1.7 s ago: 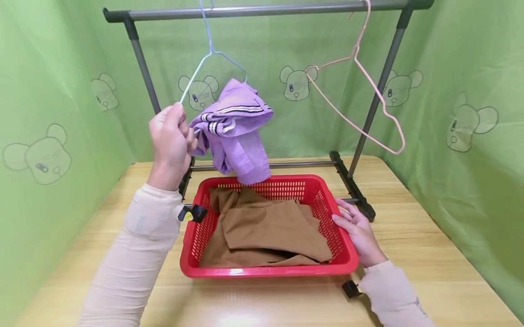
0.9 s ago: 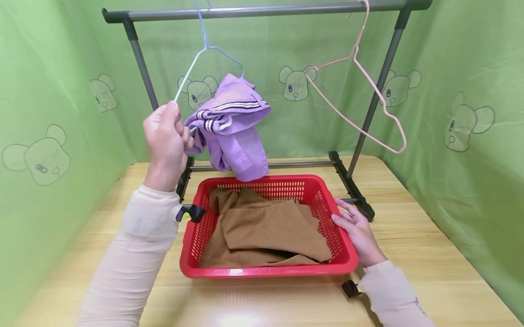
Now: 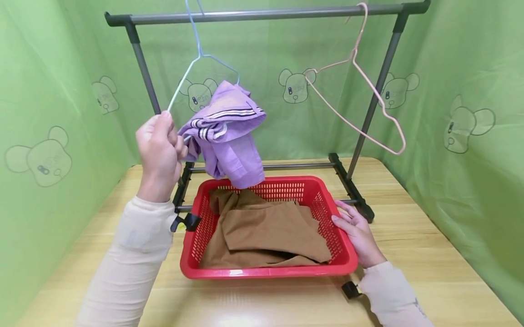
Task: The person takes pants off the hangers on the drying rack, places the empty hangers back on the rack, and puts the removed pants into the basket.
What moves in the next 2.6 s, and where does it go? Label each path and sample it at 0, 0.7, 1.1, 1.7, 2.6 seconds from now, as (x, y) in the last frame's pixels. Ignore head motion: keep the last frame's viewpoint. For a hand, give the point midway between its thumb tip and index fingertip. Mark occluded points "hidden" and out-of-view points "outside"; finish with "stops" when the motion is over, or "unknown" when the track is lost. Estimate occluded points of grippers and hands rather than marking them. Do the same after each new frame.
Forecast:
light blue wire hanger: (201, 85) (201, 97) (202, 100) (204, 102) hidden
purple pants with striped trim: (227, 134) (225, 143) (226, 147) (227, 149) hidden
left hand: (183, 123) (181, 132) (182, 137) (184, 138) unknown
right hand: (345, 206) (344, 206) (348, 204) (366, 188) unknown

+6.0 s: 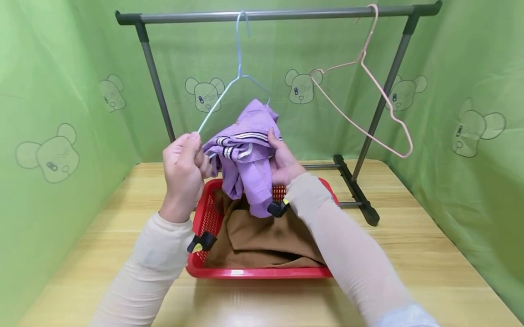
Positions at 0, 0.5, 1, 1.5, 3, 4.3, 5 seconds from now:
light blue wire hanger: (235, 105) (235, 104) (235, 110) (236, 114) stops
left hand: (209, 147) (210, 146) (212, 148) (211, 151) (213, 157) (216, 159) (217, 160)

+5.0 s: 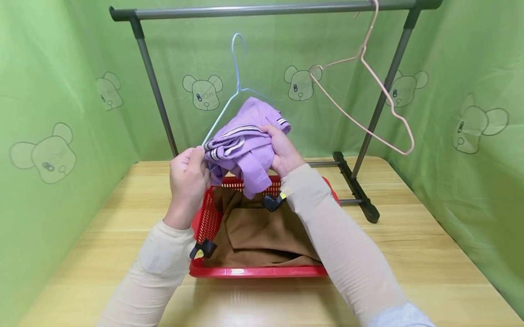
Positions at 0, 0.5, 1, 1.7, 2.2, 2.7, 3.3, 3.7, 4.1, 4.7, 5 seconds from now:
purple pants with striped trim: (248, 146) (248, 145) (249, 144) (252, 143) (252, 143) (252, 142) (254, 141) stops
right hand: (268, 129) (268, 127) (270, 126) (273, 125) (274, 124) (275, 123) (277, 121) stops

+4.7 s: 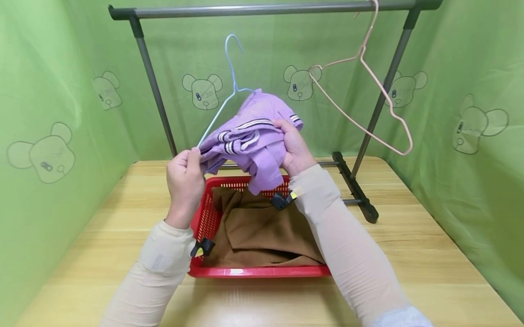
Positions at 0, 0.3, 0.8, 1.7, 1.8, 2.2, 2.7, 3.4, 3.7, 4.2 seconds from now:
light blue wire hanger: (233, 115) (234, 115) (234, 115) (233, 115) (233, 115) (233, 115) (231, 115) (220, 120) (218, 120) (214, 118)
purple pants with striped trim: (255, 141) (257, 140) (258, 139) (259, 140) (258, 140) (259, 140) (260, 140) (265, 136) stops
left hand: (217, 154) (217, 154) (215, 156) (214, 155) (213, 156) (213, 156) (212, 155) (205, 159) (201, 160) (198, 159)
right hand: (279, 121) (281, 120) (282, 120) (284, 121) (284, 121) (286, 121) (287, 121) (293, 116) stops

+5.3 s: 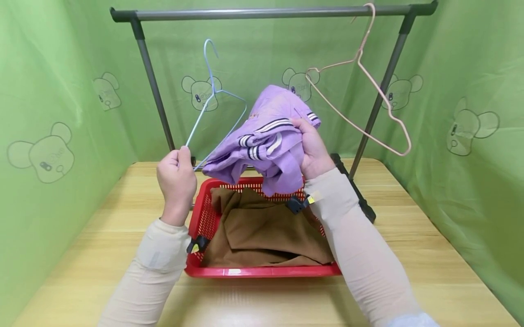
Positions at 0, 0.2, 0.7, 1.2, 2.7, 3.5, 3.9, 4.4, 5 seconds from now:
purple pants with striped trim: (269, 141) (270, 142) (270, 146) (270, 149) (267, 155) (266, 159) (266, 162) (266, 167) (267, 173)
right hand: (297, 119) (297, 121) (296, 125) (297, 127) (294, 134) (294, 138) (294, 141) (293, 145) (295, 150)

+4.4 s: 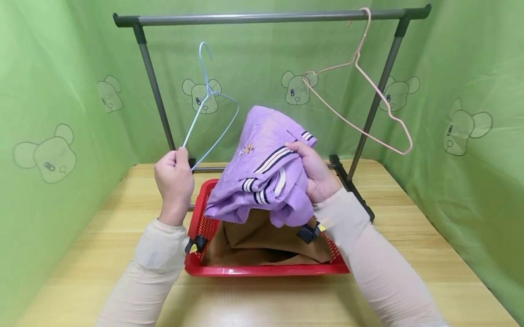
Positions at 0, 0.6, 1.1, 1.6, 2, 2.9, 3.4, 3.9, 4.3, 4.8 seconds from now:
purple pants with striped trim: (264, 167) (265, 173) (265, 178) (266, 182) (267, 187) (269, 195) (271, 197) (272, 200) (274, 200) (275, 203)
right hand: (291, 146) (293, 150) (292, 154) (293, 158) (293, 163) (295, 170) (297, 173) (299, 177) (301, 175) (306, 185)

